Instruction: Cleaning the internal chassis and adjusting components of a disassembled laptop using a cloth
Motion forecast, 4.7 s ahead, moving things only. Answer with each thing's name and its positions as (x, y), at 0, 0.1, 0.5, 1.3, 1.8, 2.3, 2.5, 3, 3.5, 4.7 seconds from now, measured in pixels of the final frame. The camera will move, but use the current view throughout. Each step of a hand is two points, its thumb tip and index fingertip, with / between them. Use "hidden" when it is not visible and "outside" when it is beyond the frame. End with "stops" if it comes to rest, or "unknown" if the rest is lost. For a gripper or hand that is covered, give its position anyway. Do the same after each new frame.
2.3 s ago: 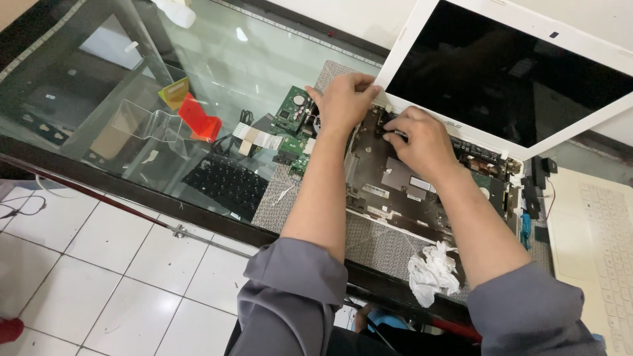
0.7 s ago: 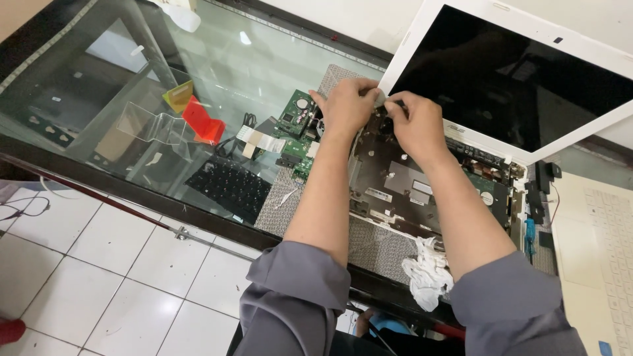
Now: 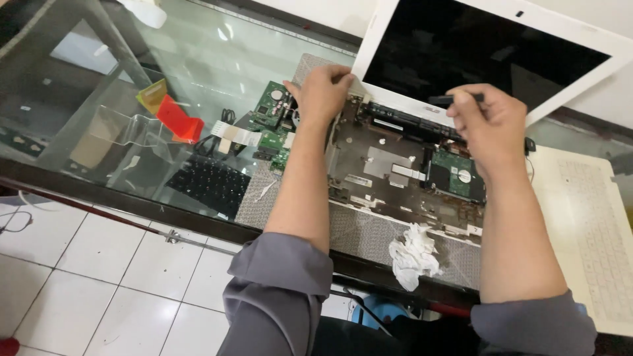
small black brush: (455, 99) (495, 109) (540, 126) (543, 131) (542, 131) (540, 132) stops
right hand: (458, 93)/(449, 94) (501, 102)/(489, 103) (549, 118)/(536, 122) (551, 124)/(544, 124) (549, 123)/(542, 124) (548, 123)/(540, 125) stops

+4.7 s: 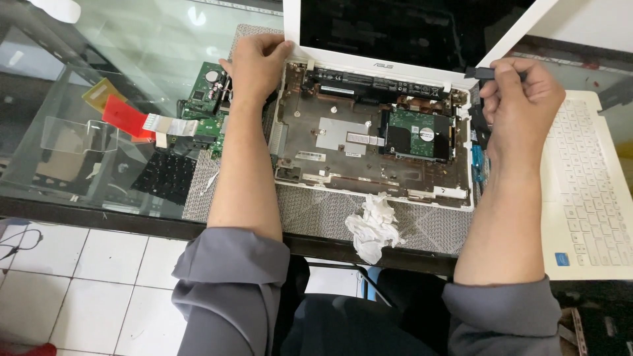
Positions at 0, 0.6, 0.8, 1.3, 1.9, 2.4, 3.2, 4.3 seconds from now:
crumpled white cleaning tissue: (373, 227) (373, 227) (373, 227) (373, 227) (373, 227) (373, 227) (373, 227) (345, 162)
right hand: (499, 63)/(492, 68) (497, 65)/(490, 68) (496, 65)/(491, 68) (497, 65)/(490, 69) (496, 64)/(488, 69) (498, 65)/(492, 68) (403, 175)/(382, 177) (347, 157)/(349, 150)

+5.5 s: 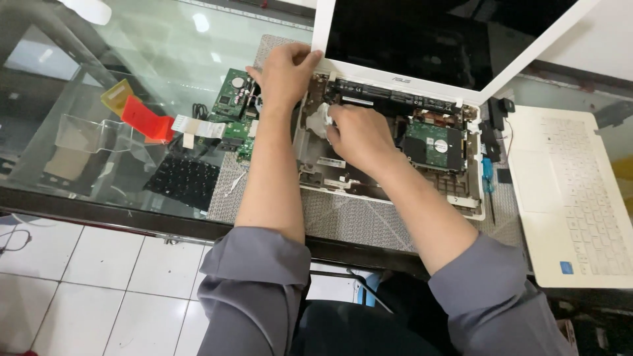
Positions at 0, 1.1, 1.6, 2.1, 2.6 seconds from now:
small black brush: hidden hidden hidden (520, 139) (489, 147)
crumpled white cleaning tissue: (319, 121) (444, 133) (385, 141) (362, 154) (362, 154)
right hand: (331, 128)/(335, 130) (456, 137)/(457, 128) (398, 150)/(397, 140) (501, 138)/(493, 133) (486, 151)/(474, 152)

